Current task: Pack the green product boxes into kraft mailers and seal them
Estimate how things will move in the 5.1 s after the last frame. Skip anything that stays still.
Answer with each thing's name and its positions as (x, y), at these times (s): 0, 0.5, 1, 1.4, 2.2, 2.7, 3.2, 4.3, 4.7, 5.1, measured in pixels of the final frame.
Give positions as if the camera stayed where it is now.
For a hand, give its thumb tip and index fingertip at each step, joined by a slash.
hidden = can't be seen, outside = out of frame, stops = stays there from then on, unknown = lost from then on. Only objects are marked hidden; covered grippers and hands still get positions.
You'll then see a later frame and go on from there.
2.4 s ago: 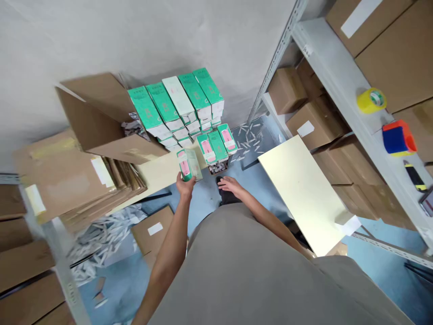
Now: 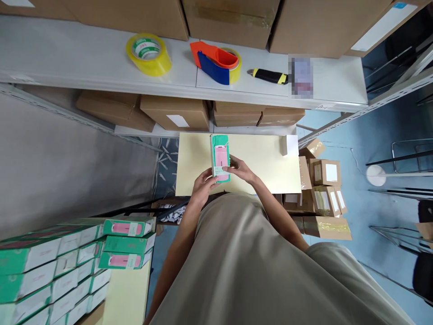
green product box: (221, 158) (224, 161) (229, 161) (228, 164) (227, 169) (219, 170) (218, 173) (223, 171) (225, 169) (226, 166)
left hand: (219, 176)/(214, 169) (226, 183)/(213, 172) (224, 181)/(215, 172) (216, 178)/(216, 174) (213, 181)/(215, 176) (207, 185)/(208, 181) (215, 191)/(207, 181) (211, 185)/(211, 180) (221, 185)/(212, 172) (219, 182)/(216, 177)

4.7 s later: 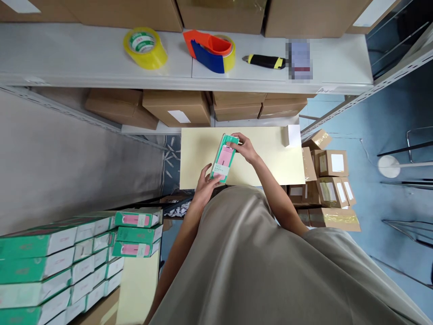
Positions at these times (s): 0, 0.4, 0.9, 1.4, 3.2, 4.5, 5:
green product box: (224, 159) (225, 156) (227, 156) (224, 156) (217, 165) (220, 160) (231, 153)
left hand: (220, 175)/(212, 164) (219, 172)/(216, 168) (220, 171)/(214, 165) (211, 169)/(215, 169) (214, 166)/(214, 162) (217, 149)/(213, 145) (236, 175)/(227, 164)
right hand: (226, 144)/(231, 139) (232, 138)/(233, 138) (230, 140)/(236, 137) (228, 141)/(232, 137) (218, 177)/(214, 166) (231, 155)/(224, 170) (237, 133)/(225, 141)

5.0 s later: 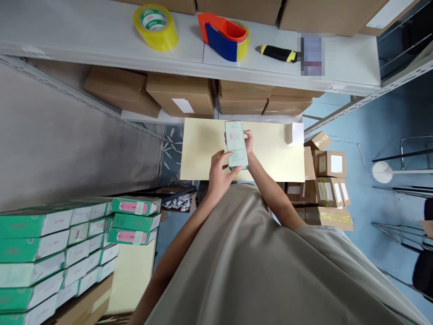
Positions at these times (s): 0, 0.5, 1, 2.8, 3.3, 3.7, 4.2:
green product box: (236, 144) (226, 148) (218, 150) (196, 131) stops
left hand: (240, 166)/(233, 154) (222, 163)/(216, 159) (216, 163)/(212, 158) (162, 198)/(165, 199) outside unknown
right hand: (243, 125)/(231, 133) (228, 125)/(227, 132) (215, 132)/(218, 129) (184, 158)/(191, 155) (122, 287)/(131, 273) outside/(125, 324) outside

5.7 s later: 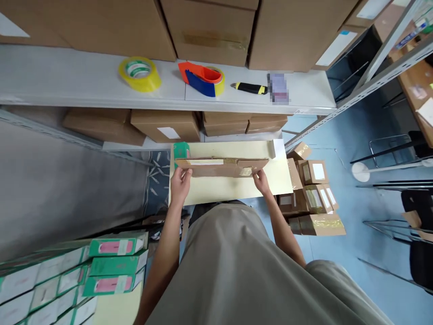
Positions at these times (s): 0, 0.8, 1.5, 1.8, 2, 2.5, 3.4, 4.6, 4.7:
kraft mailer carton: (221, 167) (229, 167) (227, 169) (226, 166) (226, 167) (227, 167) (225, 168) (225, 159) (226, 161)
left hand: (191, 170)/(189, 168) (201, 170)/(202, 174) (211, 177)/(203, 168) (209, 183)/(207, 170) (213, 181)/(209, 174) (211, 174)/(211, 160) (208, 167)/(210, 166) (210, 159)/(209, 157) (211, 161)/(210, 161)
right hand: (252, 172)/(253, 170) (255, 168)/(249, 169) (243, 169)/(248, 163) (244, 169)/(248, 162) (250, 165)/(248, 163) (248, 167)/(250, 156) (246, 161)/(237, 165) (244, 157)/(240, 160) (245, 159)/(241, 160)

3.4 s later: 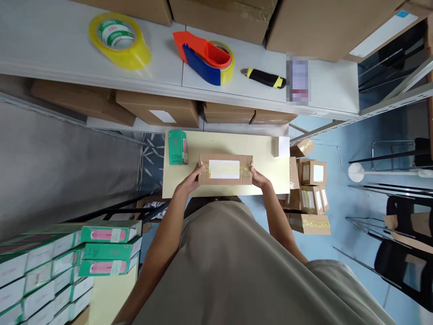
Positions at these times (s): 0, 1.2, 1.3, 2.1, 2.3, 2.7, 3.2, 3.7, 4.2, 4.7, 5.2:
orange and blue tape dispenser: (205, 59) (205, 59) (205, 59) (205, 59) (205, 59) (203, 53) (224, 148) (231, 167) (232, 176) (236, 180) (233, 160)
left hand: (206, 164)/(208, 161) (209, 155)/(208, 151) (210, 158)/(208, 155) (206, 143)/(202, 136) (191, 97)/(191, 89) (195, 114)/(198, 109) (220, 166)/(218, 164) (217, 161)/(216, 154) (227, 162)/(224, 162) (218, 165)/(215, 167) (201, 148)/(199, 153)
right hand: (248, 163)/(237, 164) (247, 157)/(240, 158) (247, 160)/(242, 158) (243, 145)/(244, 135) (207, 87)/(209, 63) (203, 72)/(206, 58) (219, 162)/(223, 159) (227, 180)/(227, 171) (232, 189)/(234, 181) (237, 187)/(243, 187) (232, 166)/(243, 166)

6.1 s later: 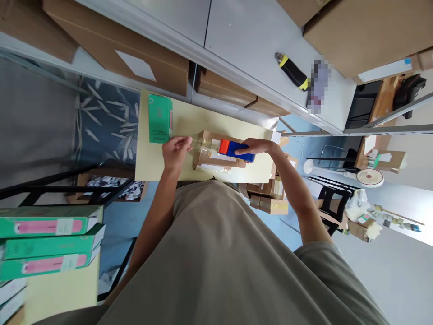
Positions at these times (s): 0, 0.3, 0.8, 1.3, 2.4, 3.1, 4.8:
orange and blue tape dispenser: (236, 151) (233, 153) (233, 154) (235, 154) (258, 160) (255, 159) (257, 164)
left hand: (193, 137)/(188, 141) (192, 141)/(188, 145) (198, 144)/(196, 145) (203, 145)/(196, 145) (201, 145)/(196, 147) (203, 146)/(200, 149) (188, 146)/(187, 142)
right hand: (233, 157)/(243, 157) (230, 161)/(241, 160) (228, 161)/(240, 161) (228, 161)/(230, 160) (253, 164)/(256, 163) (252, 164)/(254, 163) unknown

